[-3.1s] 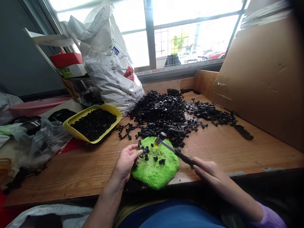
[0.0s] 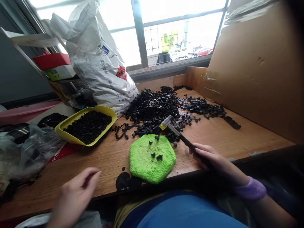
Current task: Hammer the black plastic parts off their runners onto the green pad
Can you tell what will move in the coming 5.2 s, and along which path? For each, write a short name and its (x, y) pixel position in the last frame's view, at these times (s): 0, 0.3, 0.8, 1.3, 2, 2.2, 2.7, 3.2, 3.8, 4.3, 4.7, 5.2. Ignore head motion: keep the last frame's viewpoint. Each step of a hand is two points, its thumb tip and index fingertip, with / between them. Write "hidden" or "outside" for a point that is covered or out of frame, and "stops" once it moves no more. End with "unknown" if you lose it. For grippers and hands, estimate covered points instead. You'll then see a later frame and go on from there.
small hammer with yellow tip and black handle: (183, 138) (188, 138) (187, 137) (185, 135) (186, 136) (185, 137) (185, 136) (184, 136) (185, 136) (178, 140) (168, 141) (175, 142)
black plastic runner with parts: (123, 132) (123, 132) (123, 132) (120, 141) (115, 155) (114, 161) (123, 158) (124, 155) (141, 147) (142, 148) (143, 149) (139, 162)
right hand: (195, 150)/(190, 155) (198, 148)/(190, 150) (198, 147)/(192, 152) (197, 147)/(192, 152) (198, 147)/(193, 152) (197, 148)/(192, 153) (197, 148)/(192, 152) (195, 148)/(191, 152) (197, 148)/(190, 151) (192, 150)/(186, 153) (183, 149)/(183, 155) (190, 153)/(187, 159)

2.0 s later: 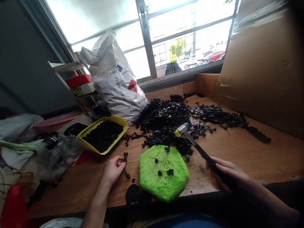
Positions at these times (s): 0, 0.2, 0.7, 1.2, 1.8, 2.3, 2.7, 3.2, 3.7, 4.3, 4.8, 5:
small hammer with yellow tip and black handle: (199, 149) (198, 150) (198, 150) (197, 149) (198, 149) (190, 153) (178, 154) (187, 156) (186, 162) (181, 174) (194, 158) (198, 156)
black plastic runner with parts: (126, 165) (125, 172) (133, 169) (134, 167) (151, 159) (152, 160) (152, 161) (148, 175) (155, 180) (155, 182) (131, 194) hidden
left hand: (124, 161)/(123, 159) (123, 176)/(123, 161) (129, 172)/(132, 172) (134, 161)/(133, 156) (150, 153)/(146, 150) (151, 152)/(146, 150) (152, 152)/(145, 150) (148, 164)/(145, 162) (155, 171)/(151, 167) (156, 172)/(151, 169) (132, 192)/(130, 186) unknown
right hand: (215, 163)/(209, 168) (213, 165)/(208, 169) (212, 164)/(207, 168) (211, 164)/(206, 168) (212, 164)/(205, 168) (206, 167)/(201, 170) (196, 165)/(196, 171) (205, 170)/(202, 177) (205, 175)/(200, 178) (208, 183)/(209, 189) (215, 173)/(212, 182) (218, 169)/(216, 180)

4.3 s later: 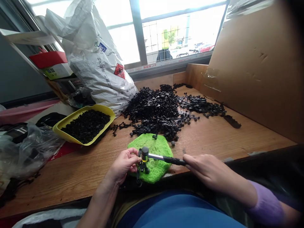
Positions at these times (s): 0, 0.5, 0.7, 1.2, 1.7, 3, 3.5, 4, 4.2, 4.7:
small hammer with yellow tip and black handle: (166, 159) (179, 143) (183, 142) (181, 142) (193, 138) (193, 135) (194, 136) stops
black plastic runner with parts: (142, 167) (117, 180) hidden hidden hidden hidden hidden hidden hidden hidden
black plastic runner with parts: (119, 127) (119, 127) (119, 127) (119, 127) (119, 127) (118, 129) (132, 153) (137, 152) (139, 150) (145, 150)
left hand: (143, 158)/(139, 156) (119, 178)/(116, 174) unknown
right hand: (189, 164)/(189, 169) (196, 156)/(193, 164) (199, 152)/(196, 161) (199, 152)/(193, 158) (201, 147)/(197, 154) (205, 147)/(202, 153) (204, 148)/(202, 154) (204, 148)/(198, 152) (206, 148)/(200, 153) (206, 149)/(202, 155)

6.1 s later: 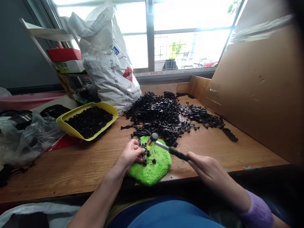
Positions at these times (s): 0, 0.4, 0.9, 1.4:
small hammer with yellow tip and black handle: (172, 151) (187, 155) (183, 162) (181, 159)
black plastic runner with parts: (143, 152) (147, 162) (149, 163) (149, 163)
left hand: (146, 148)/(140, 145) (146, 160)/(144, 154) (150, 161)/(148, 155) (151, 162)/(149, 156)
right hand: (188, 161)/(188, 167) (202, 168)/(200, 175) (200, 174)/(198, 181) (202, 171)/(200, 177)

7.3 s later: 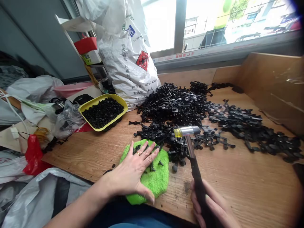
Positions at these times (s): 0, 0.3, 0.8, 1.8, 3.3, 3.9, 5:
small hammer with yellow tip and black handle: hidden (201, 166) (205, 176) (201, 177) (212, 169) (207, 167) (208, 171)
handful of small black plastic parts: (147, 157) (145, 158) (141, 163) stops
left hand: (156, 199)/(161, 151) (156, 208)/(165, 158) (132, 176)/(133, 142) (114, 158)/(117, 152) (126, 129)/(128, 128) (142, 123)/(138, 122) (137, 119)/(136, 123)

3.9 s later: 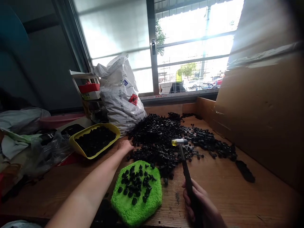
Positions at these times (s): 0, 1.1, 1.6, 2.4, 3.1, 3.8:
small hammer with yellow tip and black handle: (185, 168) (186, 170) (185, 169) (183, 171) (179, 172) (155, 190)
black plastic runner with parts: hidden hidden (121, 142) (111, 184) (110, 187) (110, 188)
left hand: (134, 147)/(130, 147) (131, 143)/(130, 146) (121, 144)/(123, 142) (112, 187)/(113, 183) (114, 180)/(113, 177) (116, 178)/(113, 179)
right hand: (193, 185)/(186, 187) (194, 185)/(185, 186) (192, 186)/(185, 186) (189, 190)/(184, 188) (184, 188)/(181, 188) (164, 205)/(162, 208)

